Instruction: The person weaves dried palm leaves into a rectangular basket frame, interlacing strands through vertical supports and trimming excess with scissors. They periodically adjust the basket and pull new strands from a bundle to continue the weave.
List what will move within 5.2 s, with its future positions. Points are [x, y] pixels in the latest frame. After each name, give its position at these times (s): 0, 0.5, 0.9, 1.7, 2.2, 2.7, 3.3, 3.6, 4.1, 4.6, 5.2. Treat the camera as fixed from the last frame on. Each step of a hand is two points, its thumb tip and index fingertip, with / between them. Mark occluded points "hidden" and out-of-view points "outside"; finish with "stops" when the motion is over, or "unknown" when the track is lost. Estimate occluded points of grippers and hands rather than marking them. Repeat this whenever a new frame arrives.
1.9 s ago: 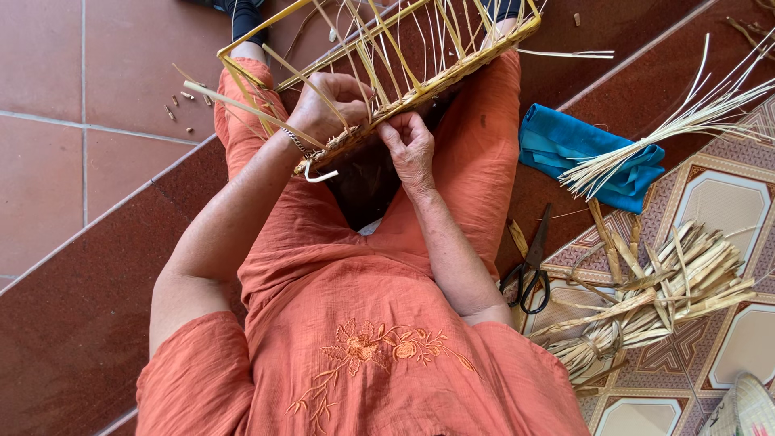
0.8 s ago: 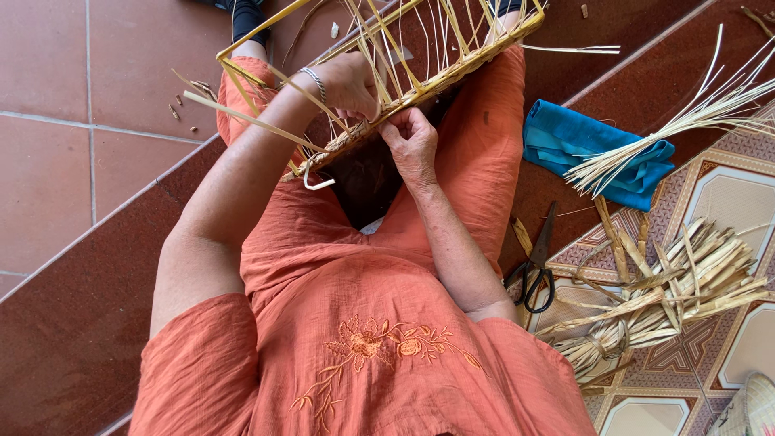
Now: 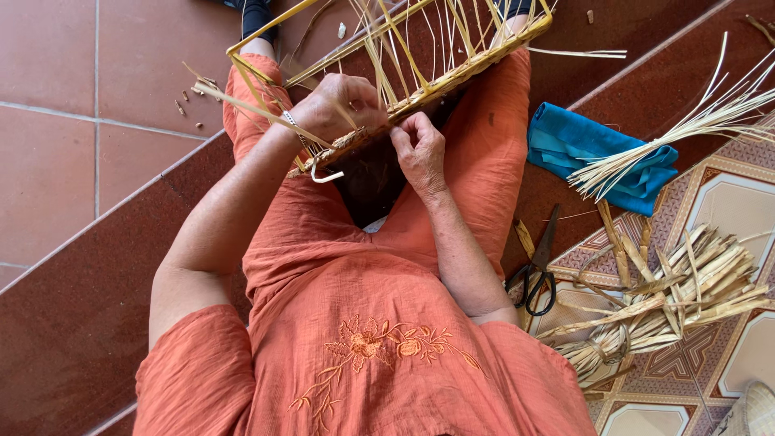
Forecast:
rectangular woven basket with yellow frame: [394, 70] [385, 79] [383, 74] [376, 97] [374, 99] [371, 97] [367, 35] [358, 32] [344, 34] [367, 25] [375, 78]
left hand: [382, 120]/[378, 114] [307, 106]/[310, 95] [260, 185]/[246, 164] [278, 204]/[279, 187] [260, 176]/[256, 169] [277, 176]/[277, 169] [286, 159]/[293, 152] [277, 151]/[289, 149] [270, 146]/[278, 148] [297, 143]/[282, 132] [280, 160]/[282, 160]
right hand: [397, 128]/[405, 135] [413, 130]/[416, 130] [466, 88]/[481, 79] [306, 212]/[295, 189] [307, 184]/[296, 179] [301, 178]/[300, 176] [286, 161]/[288, 151] [274, 152]/[276, 145] [268, 151]/[268, 145] [274, 158]/[278, 140] [350, 158]/[354, 153]

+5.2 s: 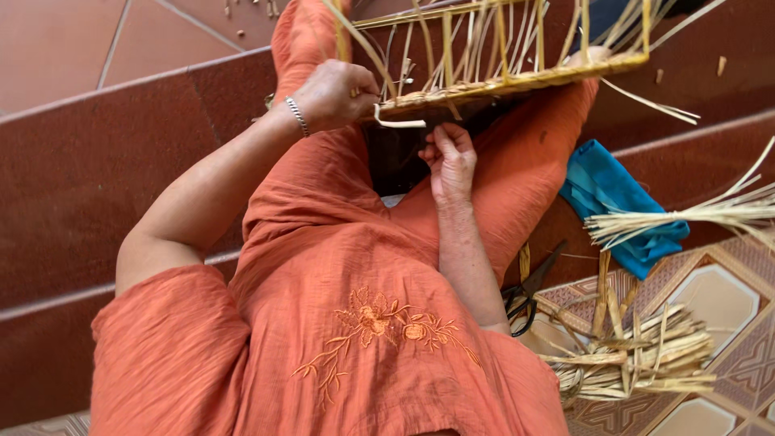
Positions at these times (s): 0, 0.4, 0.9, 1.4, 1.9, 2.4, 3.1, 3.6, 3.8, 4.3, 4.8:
rectangular woven basket with yellow frame: [490, 55] [438, 83] [404, 85] [494, 54] [473, 15] [469, 2] outside [463, 4] [458, 4] [480, 26] [499, 55]
black-handled scissors: [530, 288] [530, 288] [518, 304] [574, 302] [402, 146] [390, 137] [370, 120] [368, 117] [388, 152] [546, 281] [521, 286]
left hand: [371, 100]/[371, 101] [347, 113]/[359, 110] [357, 112]/[348, 110] [365, 82]/[364, 86] [360, 72]/[358, 73] [361, 76]/[355, 73] [354, 79]/[350, 76] [367, 68]/[362, 69] [339, 51]/[346, 52] [394, 95]/[382, 93] [347, 62]/[337, 73]
right hand: [438, 125]/[441, 122] [447, 159]/[453, 155] [487, 322]/[508, 322] [557, 312]/[587, 300] [411, 209]/[434, 145] [417, 201]/[429, 132] [404, 185]/[420, 112] [404, 167]/[419, 116] [427, 209]/[437, 153] [529, 288]/[550, 281] [498, 289]/[527, 288]

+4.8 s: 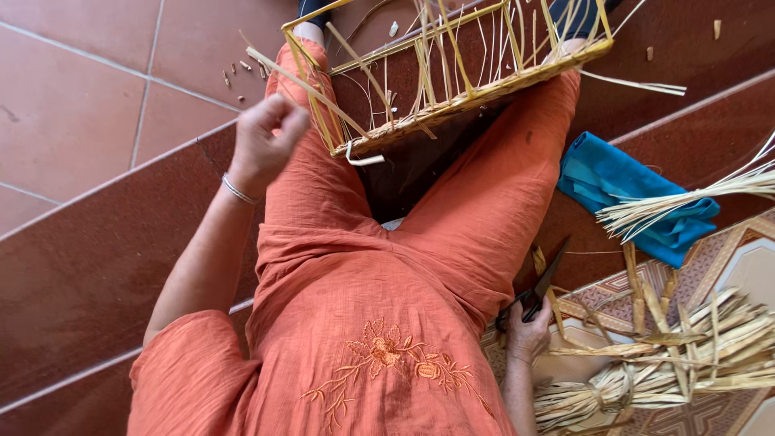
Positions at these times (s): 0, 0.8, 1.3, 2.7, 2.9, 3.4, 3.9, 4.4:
rectangular woven basket with yellow frame: [448, 73] [448, 37] [442, 20] [450, 50] [451, 52] [464, 75] [488, 68] [507, 99]
black-handled scissors: [536, 291] [561, 254] hidden hidden hidden hidden hidden hidden
left hand: [308, 110]/[302, 121] [352, 137]/[353, 82] [417, 96]/[412, 74] [379, 168]/[384, 147] [379, 167]/[385, 144] [296, 130]/[290, 108] [287, 127]/[276, 118] [383, 67]/[391, 72]
right hand: [517, 297]/[548, 292] [456, 128]/[470, 92] [426, 47]/[427, 32] [436, 47]/[445, 36] [431, 50]/[439, 48] [451, 66]/[458, 73] [499, 57]/[506, 67] [562, 94]/[559, 101]

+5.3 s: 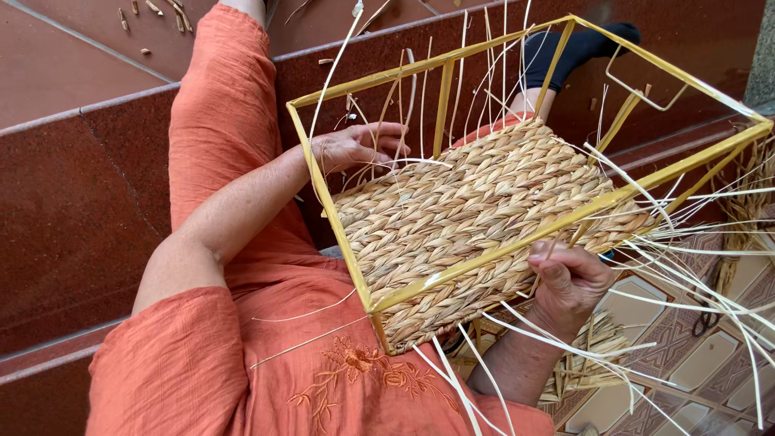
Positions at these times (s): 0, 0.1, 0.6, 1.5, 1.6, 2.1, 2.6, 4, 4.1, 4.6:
rectangular woven basket with yellow frame: [496, 206] [497, 204] [494, 206] [496, 208] [498, 208] [498, 239] [492, 245] [481, 244] [480, 240] [473, 239]
left hand: [388, 161]/[408, 130] [386, 159]/[405, 131] [385, 137]/[400, 115] [362, 69]/[406, 95] [393, 98]/[410, 110] [420, 183]/[434, 155] [414, 134]/[415, 137] [426, 179]/[416, 185] [424, 174]/[409, 180] [416, 167]/[405, 175]
right hand: [546, 268]/[548, 259] [540, 266]/[547, 257] [531, 257]/[542, 254] [536, 269]/[534, 262] [542, 271]/[539, 264] [588, 289]/[574, 278] [638, 302]/[594, 283] [579, 296]/[580, 286] [578, 293]/[579, 283] [571, 289]/[574, 281]

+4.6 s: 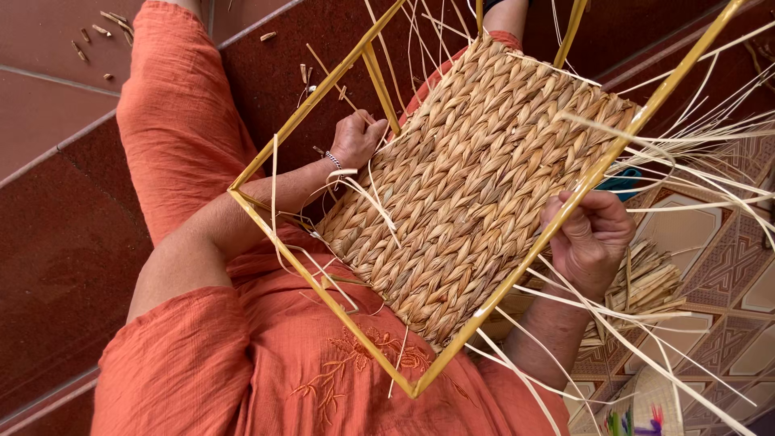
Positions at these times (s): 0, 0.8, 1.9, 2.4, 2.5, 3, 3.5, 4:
rectangular woven basket with yellow frame: [472, 184] [441, 68] [344, 67] [306, 87] [315, 93] [348, 116] stops
left hand: [388, 119]/[378, 131] [208, 168]/[205, 138] [193, 96]/[178, 72] [135, 88]/[133, 73] unknown
right hand: [571, 211]/[573, 201] [466, 51]/[461, 36] [354, 78]/[356, 47] [400, 246]/[395, 235] [434, 255]/[431, 246] [505, 316]/[504, 324] [460, 293]/[467, 293] [485, 257]/[483, 263]

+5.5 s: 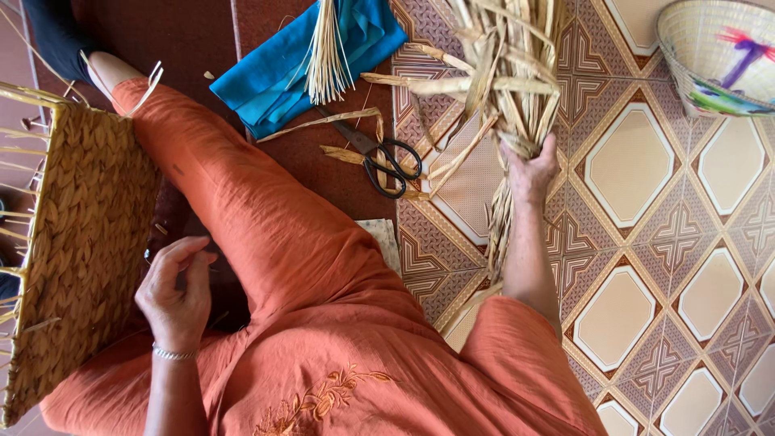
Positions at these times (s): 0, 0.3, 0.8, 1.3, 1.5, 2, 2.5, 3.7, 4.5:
tied bundle of wide dried leaves: [518, 91] [446, 102] [381, 147] [378, 141] [372, 134] [379, 133] [371, 121] [381, 120] [385, 122]
left hand: [199, 250]/[200, 241] [308, 190]/[320, 175] [298, 165]/[302, 159] [294, 169]/[283, 154] [315, 178]/[310, 164] [345, 202]/[346, 161] [334, 178]/[322, 143] [306, 157]/[303, 137] [319, 170]/[314, 139]
right hand: [504, 138]/[529, 132] [466, 170]/[500, 156] [430, 213]/[450, 166] [388, 157]/[405, 125] [372, 142]/[392, 97] [428, 91]/[435, 78] [360, 184]/[362, 127] [377, 141]/[382, 136] [384, 146]/[392, 136]

